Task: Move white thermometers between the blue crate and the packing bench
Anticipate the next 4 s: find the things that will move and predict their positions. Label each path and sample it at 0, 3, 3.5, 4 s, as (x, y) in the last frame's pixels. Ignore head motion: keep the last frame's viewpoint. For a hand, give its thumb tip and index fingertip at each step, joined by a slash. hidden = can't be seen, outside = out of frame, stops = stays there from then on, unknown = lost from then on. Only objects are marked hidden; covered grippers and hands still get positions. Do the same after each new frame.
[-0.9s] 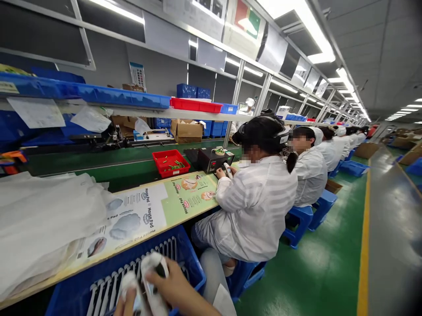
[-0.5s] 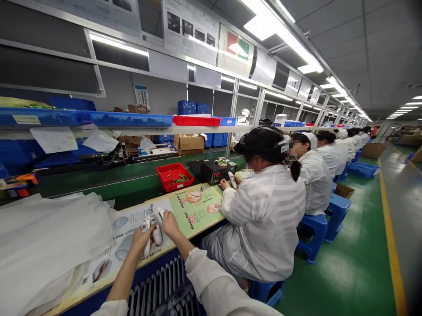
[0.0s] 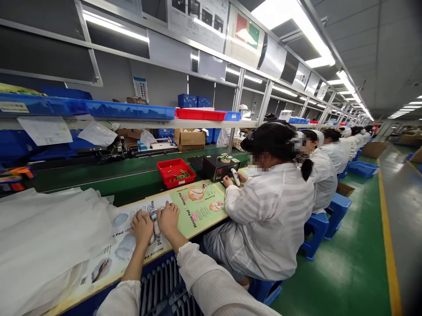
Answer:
right hand: (157, 212)/(163, 206) (186, 164)/(191, 166) (175, 213)/(176, 210) (167, 218)/(173, 208)

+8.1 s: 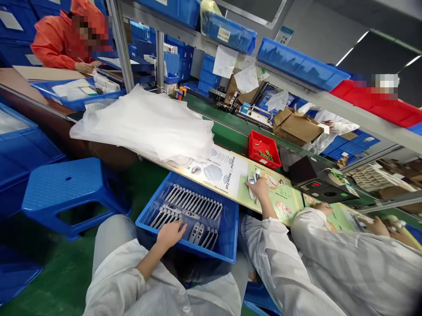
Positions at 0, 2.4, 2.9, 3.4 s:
white thermometer: hidden hidden (179, 226) (252, 191)

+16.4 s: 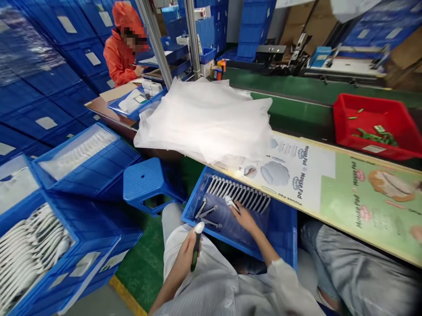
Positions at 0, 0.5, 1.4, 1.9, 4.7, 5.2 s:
white thermometer: (196, 246) (297, 171) outside hidden hidden hidden
white thermometer: (232, 205) (319, 192) outside hidden hidden hidden
white thermometer: hidden hidden hidden (229, 197) outside hidden
white thermometer: hidden hidden (217, 222) (217, 222) (217, 222) (225, 214)
white thermometer: hidden hidden hidden hidden (279, 214) (262, 205)
left hand: (196, 230)/(204, 231) (306, 169)/(294, 165) unknown
right hand: (231, 206)/(231, 205) (317, 172)/(320, 178) (331, 195)/(338, 188) (336, 200)/(325, 196) (286, 227)/(286, 215) (270, 201)/(276, 196)

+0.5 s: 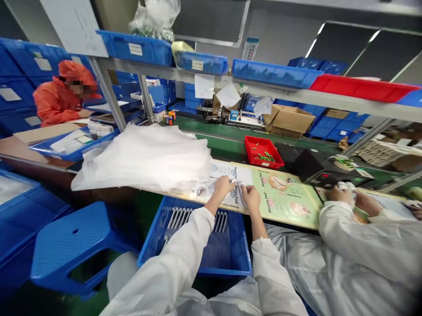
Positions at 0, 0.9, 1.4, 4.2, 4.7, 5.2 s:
white thermometer: (233, 185) (296, 195) hidden hidden hidden hidden
white thermometer: (243, 195) (303, 197) hidden hidden hidden hidden
white thermometer: hidden hidden (189, 221) (284, 192) hidden hidden
white thermometer: hidden (181, 253) (181, 253) (181, 253) (188, 244) (194, 236)
white thermometer: hidden hidden hidden (228, 222) (220, 222) (225, 227)
right hand: (243, 183)/(247, 187) (253, 197)/(256, 192) (254, 198)/(251, 198) (234, 231)/(233, 221) (225, 216)/(229, 211) (220, 229)/(223, 232)

